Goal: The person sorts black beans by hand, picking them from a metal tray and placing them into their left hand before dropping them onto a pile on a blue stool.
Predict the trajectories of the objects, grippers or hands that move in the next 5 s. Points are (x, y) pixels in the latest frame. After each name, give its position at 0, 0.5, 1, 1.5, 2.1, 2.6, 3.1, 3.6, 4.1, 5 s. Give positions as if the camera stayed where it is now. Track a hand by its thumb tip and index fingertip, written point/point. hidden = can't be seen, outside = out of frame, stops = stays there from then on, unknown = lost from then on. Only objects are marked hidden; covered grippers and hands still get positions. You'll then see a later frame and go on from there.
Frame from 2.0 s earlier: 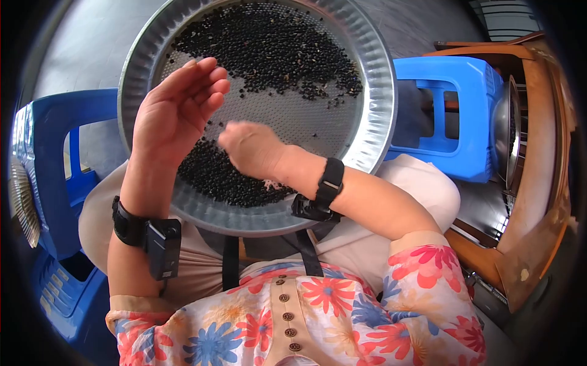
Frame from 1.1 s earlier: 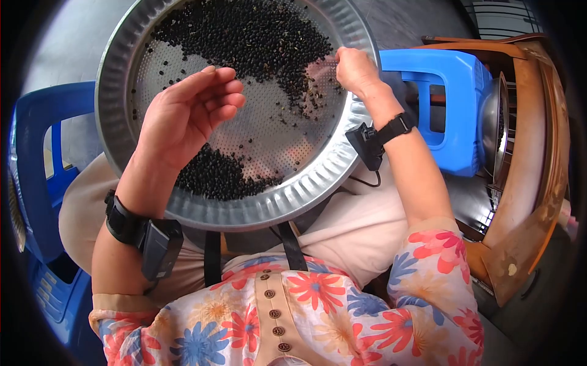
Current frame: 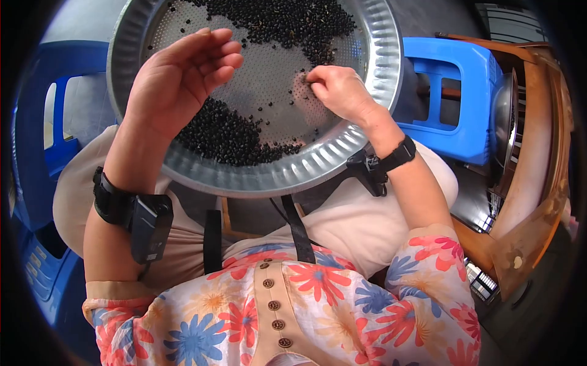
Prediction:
left hand: (201, 33)/(228, 37) (262, 88)/(278, 101) (269, 97)/(282, 108) (265, 85)/(283, 94) (277, 95)/(285, 99) (282, 113)/(287, 115) (271, 105)/(280, 108) (269, 104)/(281, 111) unknown
right hand: (318, 81)/(316, 78) (306, 80)/(306, 77) (306, 75)/(310, 77) (287, 91)/(283, 93) (300, 90)/(297, 89) (303, 78)/(301, 77) (291, 85)/(297, 87) (305, 89)/(306, 88) (301, 87)/(304, 87) (290, 86)/(292, 87)

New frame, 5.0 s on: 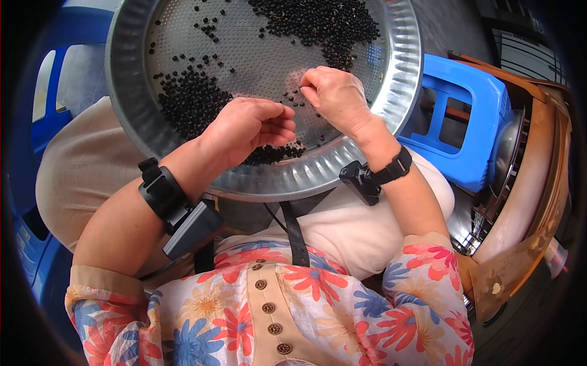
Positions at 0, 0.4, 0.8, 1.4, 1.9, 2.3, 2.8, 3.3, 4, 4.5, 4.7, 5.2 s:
right hand: (307, 88)/(308, 88) (298, 107)/(302, 107) (317, 75)/(320, 75) (309, 77)/(315, 76) (284, 118)/(292, 118) (318, 97)/(315, 96) (341, 98)/(340, 99) (352, 126)/(355, 125) (313, 140)/(316, 140) (310, 128)/(306, 127) (354, 86)/(353, 87) (346, 87)/(346, 90)

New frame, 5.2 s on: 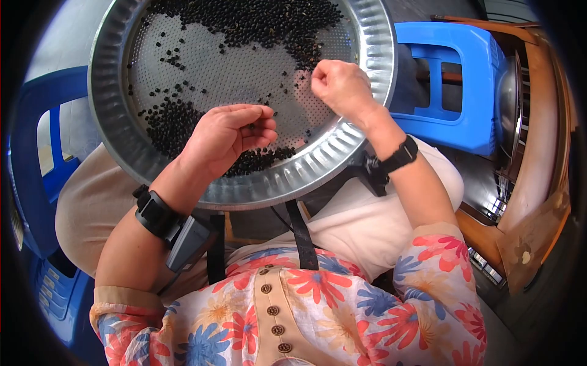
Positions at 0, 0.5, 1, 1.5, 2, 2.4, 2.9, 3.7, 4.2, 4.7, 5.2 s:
left hand: (256, 108)/(270, 115) (265, 111)/(276, 120) stops
right hand: (315, 77)/(318, 80) (283, 115)/(294, 108) (359, 31)/(353, 29) (355, 23)/(346, 21) (352, 44)/(344, 46) (356, 29)/(347, 27) (357, 32)/(352, 30) (362, 47)/(356, 49) (364, 56)/(359, 54) (357, 59)/(358, 55) (355, 63)/(355, 57)

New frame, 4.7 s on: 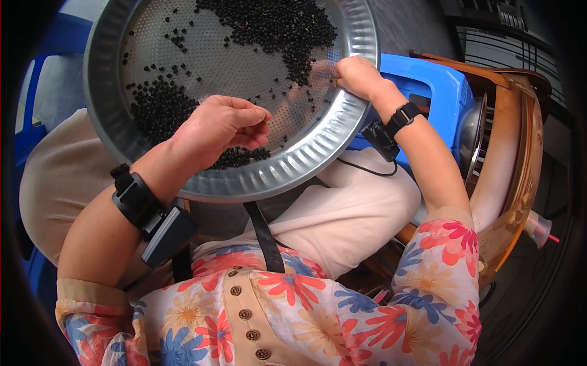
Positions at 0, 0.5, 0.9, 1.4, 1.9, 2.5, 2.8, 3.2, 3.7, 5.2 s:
left hand: (264, 111)/(269, 120) (267, 110)/(270, 120) (266, 108)/(269, 118) (257, 101)/(268, 113) (266, 103)/(273, 114) (264, 104)/(270, 116) (250, 104)/(262, 117) (254, 108)/(262, 117) (242, 100)/(254, 110) (259, 107)/(264, 117)
right hand: (341, 79)/(343, 76) (339, 83)/(340, 77) (336, 74)/(337, 72) (278, 109)/(278, 108) (341, 82)/(345, 79) (343, 79)/(339, 78) (272, 110)/(276, 112) (273, 80)/(274, 77) (258, 95)/(264, 95) (333, 75)/(333, 74)

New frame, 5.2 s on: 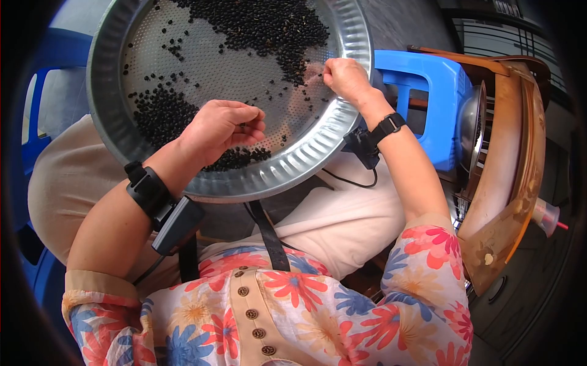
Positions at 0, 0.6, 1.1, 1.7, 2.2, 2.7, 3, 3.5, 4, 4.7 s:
right hand: (328, 74)/(328, 73) (327, 72)/(328, 70) (338, 84)/(338, 83) (331, 91)/(331, 89) (275, 104)/(276, 104) (258, 131)/(260, 125) (324, 76)/(324, 76) (330, 78)/(327, 78) (327, 54)/(325, 57) (340, 43)/(340, 42)

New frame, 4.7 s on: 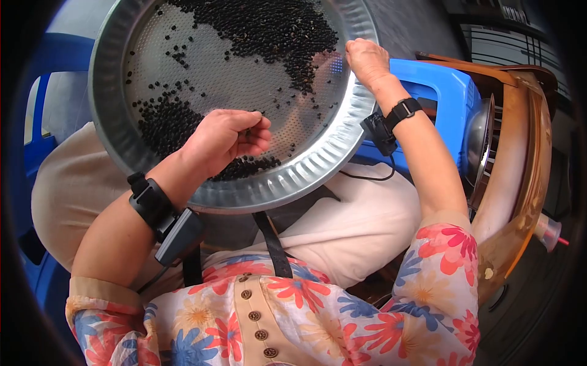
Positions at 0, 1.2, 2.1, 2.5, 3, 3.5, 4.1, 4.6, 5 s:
handful of black beans: (245, 134) (235, 146) (229, 138) (229, 136) (233, 134) (236, 134) (241, 136) (239, 132) (249, 134)
left hand: (257, 114)/(267, 125) (246, 129)/(253, 141) (239, 118)/(248, 130) (237, 116)/(248, 130) (242, 114)/(252, 127) (244, 114)/(254, 127) (250, 115)/(258, 127) (247, 113)/(258, 125) (256, 116)/(267, 126)
right hand: (349, 52)/(350, 50) (285, 181)/(282, 177) (276, 94)/(279, 93) (279, 100)/(282, 103) (311, 98)/(304, 91) (310, 102)/(303, 92) (308, 93)/(307, 92) (297, 95)/(296, 98) (306, 89)/(304, 88)

